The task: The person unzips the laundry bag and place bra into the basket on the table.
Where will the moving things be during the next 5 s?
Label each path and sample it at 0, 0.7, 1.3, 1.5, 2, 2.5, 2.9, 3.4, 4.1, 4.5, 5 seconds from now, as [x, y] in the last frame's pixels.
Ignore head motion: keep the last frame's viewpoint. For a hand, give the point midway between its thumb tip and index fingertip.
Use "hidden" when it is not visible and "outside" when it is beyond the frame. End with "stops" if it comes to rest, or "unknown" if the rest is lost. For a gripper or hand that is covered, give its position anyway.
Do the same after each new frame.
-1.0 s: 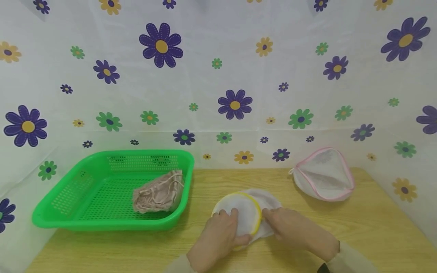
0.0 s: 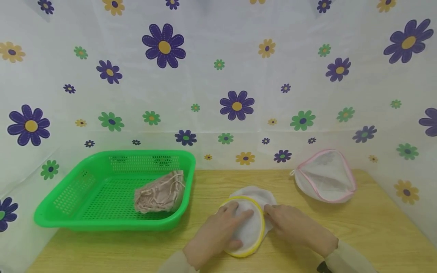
right hand: [258, 213] [263, 217] [264, 219] [265, 220] [264, 221] [264, 223] [264, 224] [265, 226] [262, 216] stops

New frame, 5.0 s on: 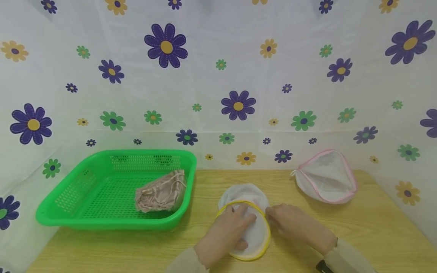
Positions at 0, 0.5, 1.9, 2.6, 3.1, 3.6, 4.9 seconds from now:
right hand: [261, 216] [262, 217] [270, 230] [271, 238] [270, 218] [274, 229] [278, 210]

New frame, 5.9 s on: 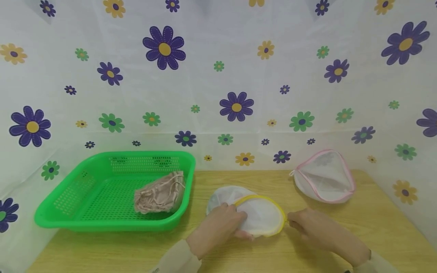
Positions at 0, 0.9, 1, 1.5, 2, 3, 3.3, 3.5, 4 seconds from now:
white mesh laundry bag with yellow trim: [249, 212] [248, 210] [248, 210] [248, 210] [248, 211] [247, 211] [246, 211] [247, 210] [251, 226]
left hand: [236, 226] [237, 225] [237, 225] [237, 225] [237, 225] [238, 226] [238, 227] [238, 227] [219, 229]
right hand: [281, 221] [282, 223] [282, 223] [281, 226] [280, 230] [273, 239] [265, 241] [267, 239] [278, 213]

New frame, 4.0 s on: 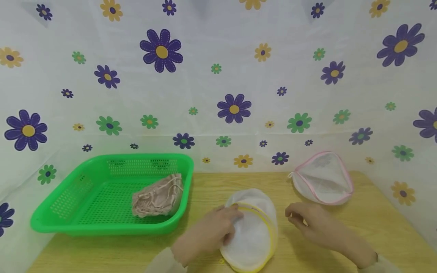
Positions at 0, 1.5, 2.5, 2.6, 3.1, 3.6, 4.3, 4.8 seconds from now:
white mesh laundry bag with yellow trim: [250, 227] [254, 218] [260, 219] [260, 217] [258, 217] [250, 215] stops
pale pink satin bra: hidden [263, 203] [277, 203] [278, 201] [282, 188] [285, 162] [244, 152] [207, 148]
left hand: [218, 231] [212, 209] [231, 230] [229, 227] [222, 228] [153, 223] [136, 223] [137, 223]
right hand: [277, 214] [252, 210] [281, 204] [284, 201] [290, 183] [296, 156] [261, 144] [227, 143]

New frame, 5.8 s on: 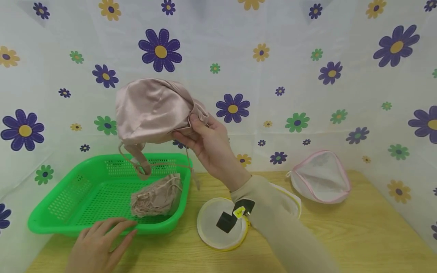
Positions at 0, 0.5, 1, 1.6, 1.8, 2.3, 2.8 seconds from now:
pale pink satin bra: [156, 113] [149, 150] [152, 192] [157, 190] [157, 190] [147, 196] [148, 193]
right hand: [185, 115] [170, 141] [170, 172] [190, 194] [191, 190] [165, 186] [174, 189]

